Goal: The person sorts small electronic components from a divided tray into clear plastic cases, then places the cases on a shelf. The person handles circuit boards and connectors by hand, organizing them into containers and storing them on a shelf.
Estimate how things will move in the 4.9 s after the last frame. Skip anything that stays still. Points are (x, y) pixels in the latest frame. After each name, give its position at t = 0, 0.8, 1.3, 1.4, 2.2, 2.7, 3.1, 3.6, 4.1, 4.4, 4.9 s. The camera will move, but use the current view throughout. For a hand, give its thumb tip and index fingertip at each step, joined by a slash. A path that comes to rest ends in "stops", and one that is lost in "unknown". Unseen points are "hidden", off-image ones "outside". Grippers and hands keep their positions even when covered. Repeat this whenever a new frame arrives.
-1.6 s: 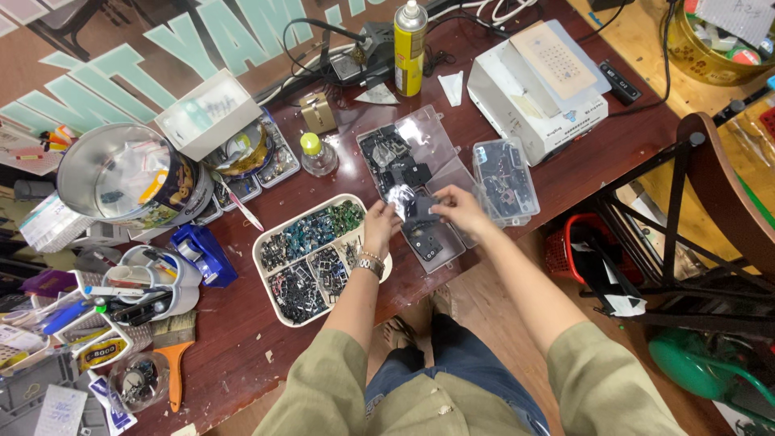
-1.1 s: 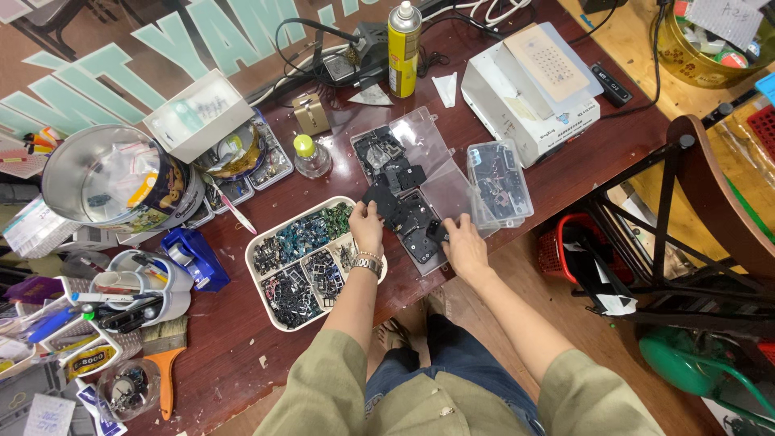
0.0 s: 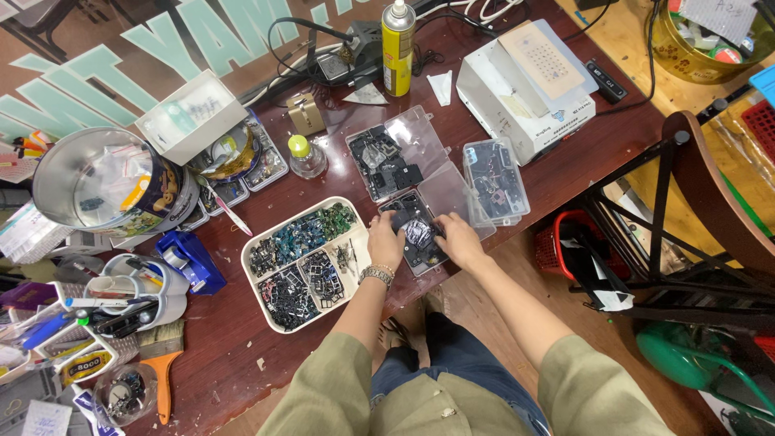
flat black phone cover plate: (403, 178) (400, 175) (395, 169) (393, 171) (414, 219) (404, 228) (406, 224) (405, 218) (405, 218) (405, 218) hidden
grey metal phone bracket: (377, 155) (377, 155) (377, 155) (377, 155) (377, 155) (377, 155) (377, 155) (377, 155) (379, 148) (391, 140) (414, 217)
left hand: (402, 231)/(394, 215) (386, 199)/(377, 189) (382, 187)/(373, 168) (384, 183)/(376, 169) (404, 229)/(400, 212) (384, 222)/(383, 212) (403, 250)/(398, 224) (382, 187)/(370, 170) (371, 170)/(364, 162) (365, 172)/(360, 164) (394, 206)/(395, 201)
right hand: (437, 239)/(437, 223) (419, 194)/(419, 177) (417, 171)/(416, 163) (410, 169)/(410, 160) (424, 221)/(433, 216) (412, 234)/(417, 219) (411, 245)/(416, 216) (398, 167)/(401, 152) (392, 146)/(395, 139) (398, 148)/(398, 143) (423, 213)/(414, 208)

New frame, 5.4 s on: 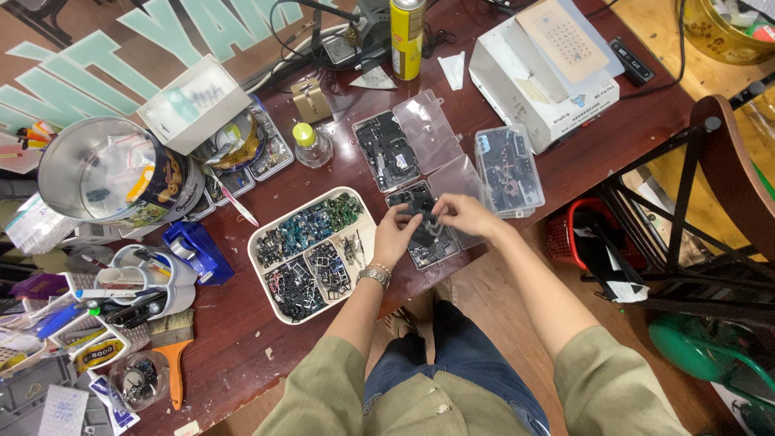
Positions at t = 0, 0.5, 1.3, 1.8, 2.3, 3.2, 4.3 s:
black phone part with a white sticker: (400, 161) (400, 161) (396, 160) (421, 211) (428, 244) (442, 244) (442, 244)
flat black phone shield plate: hidden hidden hidden (392, 153) (392, 153) (391, 145) (412, 204)
left hand: (417, 221)/(410, 212) (431, 238)/(434, 222) (388, 184)/(387, 181) (390, 197)/(389, 196) (419, 246)/(418, 242) (389, 198)/(384, 200) (410, 216)/(404, 190)
right hand: (440, 220)/(436, 213) (448, 240)/(447, 228) (399, 159)/(411, 142) (428, 203)/(424, 197) (436, 241)/(426, 230) (395, 150)/(406, 127) (424, 222)/(417, 196)

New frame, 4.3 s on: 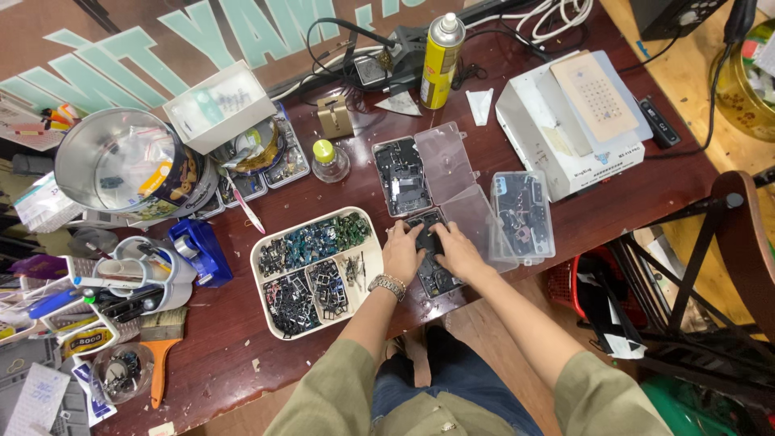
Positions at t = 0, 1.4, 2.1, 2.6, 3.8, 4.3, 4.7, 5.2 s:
black phone board cover with a long flap: (401, 166) (405, 154) (420, 120) (407, 162) (399, 165) stops
left hand: (424, 249)/(421, 223) (384, 158)/(379, 144) (389, 157)/(383, 144) (373, 150)/(371, 146) (398, 174)/(378, 154) (391, 176)/(374, 165) (412, 227)/(407, 224) (416, 244)/(403, 231)
right hand: (437, 257)/(433, 229) (419, 140)/(419, 134) (443, 103)/(446, 96) (412, 142)/(413, 137) (423, 152)/(425, 148) (432, 146)/(424, 136) (444, 235)/(436, 226) (484, 214)/(493, 207)

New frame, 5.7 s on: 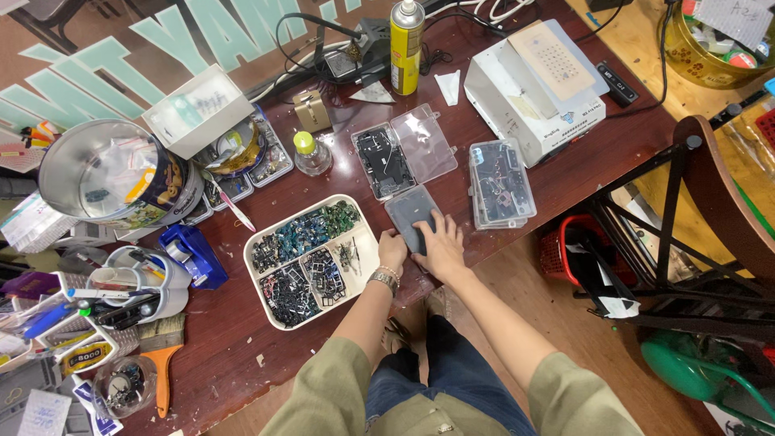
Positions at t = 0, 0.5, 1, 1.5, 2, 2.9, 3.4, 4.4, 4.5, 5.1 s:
clear plastic case with black parts and a small white label: (418, 223) (420, 219) (449, 191) (473, 175) (473, 169) (484, 184) (491, 179) (502, 173) stops
left hand: (398, 233)/(395, 230) (401, 228)/(403, 225) (421, 196)/(429, 192) (462, 179)/(461, 174) (470, 173)/(459, 166) (472, 176)/(465, 164) (479, 170)/(464, 159) (484, 176)/(462, 178) (470, 168)/(447, 170) (367, 170)/(367, 173)
right hand: (415, 259)/(416, 225) (413, 249)/(426, 213) (429, 225)/(454, 183) (456, 203)/(486, 162) (455, 201)/(483, 157) (500, 135)/(490, 141) (504, 131)/(493, 136) (470, 136)/(472, 114) (459, 129)/(461, 116) (404, 148)/(409, 140)

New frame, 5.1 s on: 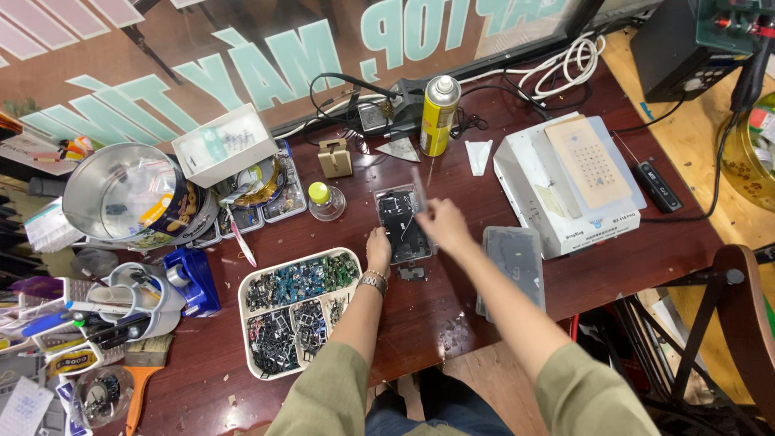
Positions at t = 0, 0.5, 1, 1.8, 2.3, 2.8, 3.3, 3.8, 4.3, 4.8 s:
clear plastic case with black parts and a small white label: (515, 271) (515, 271) (515, 271) (509, 266) (506, 283) (517, 287) (645, 419) outside outside outside
clear plastic case with black parts and a thin white cable: (403, 224) (402, 219) (421, 233) (455, 268) (500, 264) (516, 270) (651, 400) outside outside outside
left hand: (380, 227)/(381, 227) (390, 230)/(383, 226) (404, 232)/(405, 227) (435, 256)/(432, 256) (479, 250)/(469, 249) (493, 253)/(482, 249) (625, 353)/(611, 344) outside outside outside
right hand: (420, 218)/(427, 208) (400, 256)/(402, 220) (434, 224)/(441, 220) (515, 274)/(543, 269) (531, 273)/(527, 270) (542, 280)/(540, 274) (659, 422)/(643, 400) outside outside outside

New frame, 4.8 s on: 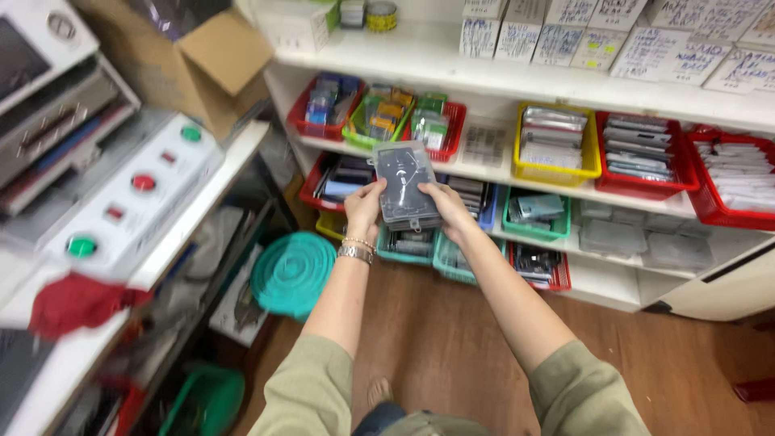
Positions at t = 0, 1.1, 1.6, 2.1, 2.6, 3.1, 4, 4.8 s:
clear plastic case with black parts and a small white label: (409, 193) (424, 43) (432, 38) (411, 20) (411, 20) (411, 20) hidden hidden
clear plastic case with black parts and a thin white cable: (406, 182) (423, 27) (431, 21) (410, 9) (410, 9) (410, 9) hidden hidden
left hand: (383, 187)/(383, 190) (415, 36)/(413, 43) (429, 31)/(430, 38) (393, 42)/(397, 44) (340, 83)/(341, 86) (260, 199)/(261, 203) outside outside
right hand: (421, 191)/(419, 192) (424, 69)/(439, 47) (435, 60)/(439, 30) (402, 44)/(406, 36) (352, 83)/(350, 75) (270, 189)/(264, 183) outside outside

